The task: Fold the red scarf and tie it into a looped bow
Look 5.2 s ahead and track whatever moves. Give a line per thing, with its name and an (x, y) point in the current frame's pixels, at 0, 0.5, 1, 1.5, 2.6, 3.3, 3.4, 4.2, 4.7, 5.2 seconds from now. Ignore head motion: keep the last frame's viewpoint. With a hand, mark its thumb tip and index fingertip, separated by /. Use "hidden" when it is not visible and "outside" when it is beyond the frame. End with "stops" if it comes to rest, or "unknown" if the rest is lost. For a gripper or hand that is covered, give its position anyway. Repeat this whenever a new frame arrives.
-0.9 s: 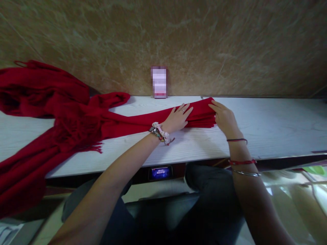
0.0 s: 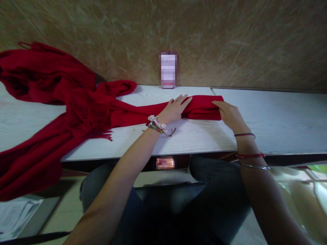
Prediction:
left hand: (178, 112)/(191, 99) (180, 110)/(193, 105) (185, 116)/(194, 100) (184, 109)/(194, 97) (201, 114)/(201, 105) (198, 113)/(199, 107) (196, 114)/(198, 104) (195, 116)/(198, 106) stops
right hand: (220, 109)/(210, 102) (220, 110)/(209, 105) (219, 109)/(210, 103) (217, 108)/(209, 103) (207, 102)/(204, 97) (209, 103)/(203, 96) (207, 106)/(203, 100) (218, 104)/(215, 94) (225, 107)/(225, 100) (209, 107)/(207, 100)

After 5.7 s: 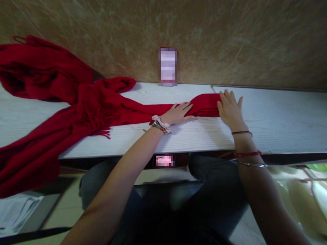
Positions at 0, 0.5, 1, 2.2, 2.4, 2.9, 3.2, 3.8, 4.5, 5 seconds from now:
red fringed scarf: (157, 112) (158, 111) (156, 110) (164, 113) (164, 113) (166, 111) (166, 111) (178, 112) stops
left hand: (195, 117)/(193, 105) (192, 117)/(191, 103) (188, 118)/(186, 105) (141, 115)/(146, 107) (141, 116)/(144, 106) (145, 114)/(150, 105) (143, 113)/(151, 104) (150, 111)/(154, 101) (114, 110)/(116, 96) (123, 111)/(125, 97)
right hand: (218, 102)/(218, 93) (219, 101)/(219, 93) (205, 106)/(201, 98) (177, 118)/(170, 114) (174, 118)/(168, 113) (182, 113)/(177, 108) (201, 102)/(203, 90) (219, 104)/(220, 94) (182, 112)/(178, 108) (185, 113)/(179, 111)

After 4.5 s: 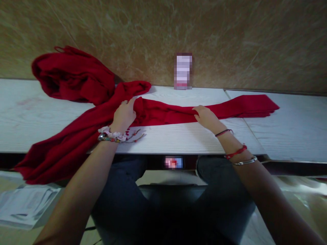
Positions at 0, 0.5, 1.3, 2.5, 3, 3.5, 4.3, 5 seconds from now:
left hand: (133, 110)/(135, 98) (141, 112)/(142, 98) (109, 105)/(101, 84) (168, 109)/(172, 105) (163, 109)/(168, 106) (155, 118)/(157, 114) (148, 113)/(150, 111) (160, 117)/(169, 112)

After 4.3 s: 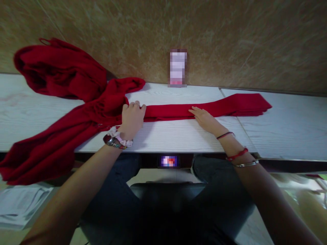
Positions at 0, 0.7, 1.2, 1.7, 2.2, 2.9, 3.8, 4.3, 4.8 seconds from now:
left hand: (140, 111)/(143, 109) (153, 115)/(162, 110) unknown
right hand: (195, 116)/(187, 111) (195, 116)/(188, 111) (196, 115)/(188, 111) (198, 119)/(188, 115) (199, 118)/(188, 114) (196, 118)/(188, 114) (204, 115)/(192, 110) (214, 109)/(209, 108) (215, 108)/(212, 108)

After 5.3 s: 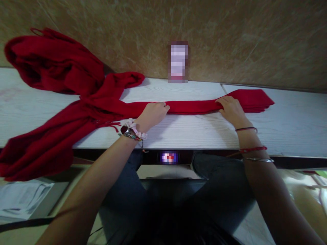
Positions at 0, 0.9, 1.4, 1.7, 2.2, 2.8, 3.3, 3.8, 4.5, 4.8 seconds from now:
left hand: (165, 111)/(165, 111) (163, 106)/(165, 104) (166, 113)/(172, 114) (167, 112)/(169, 113) (161, 115)/(160, 115) (127, 114)/(131, 116) (114, 117)/(118, 121) (148, 110)/(146, 110) (163, 111)/(164, 104) (163, 106)/(160, 102)
right hand: (220, 108)/(214, 103) (229, 104)/(225, 103) (229, 106)/(225, 106) (218, 111)/(209, 106) (220, 112)/(207, 106) (221, 111)/(208, 106) (220, 111)/(209, 106) (198, 114)/(190, 106) (178, 113)/(174, 107) (176, 114)/(172, 106)

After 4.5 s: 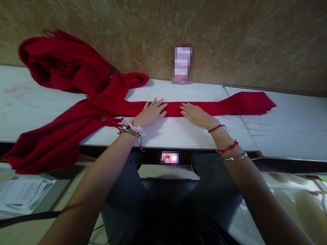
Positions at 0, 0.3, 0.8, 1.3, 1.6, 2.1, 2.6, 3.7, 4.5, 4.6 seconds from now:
left hand: (166, 111)/(167, 104) (167, 106)/(164, 103) (158, 106)/(155, 101) (164, 114)/(168, 110) (147, 113)/(150, 108) (139, 108)/(136, 101) (167, 114)/(168, 106) (161, 109)/(160, 109) (164, 109)/(162, 105) (174, 113)/(176, 106)
right hand: (181, 113)/(177, 108) (179, 114)/(175, 107) (178, 114)/(174, 107) (179, 115)/(174, 107) (178, 112)/(175, 104) (182, 113)/(177, 105) (181, 113)/(176, 106) (198, 111)/(195, 103) stops

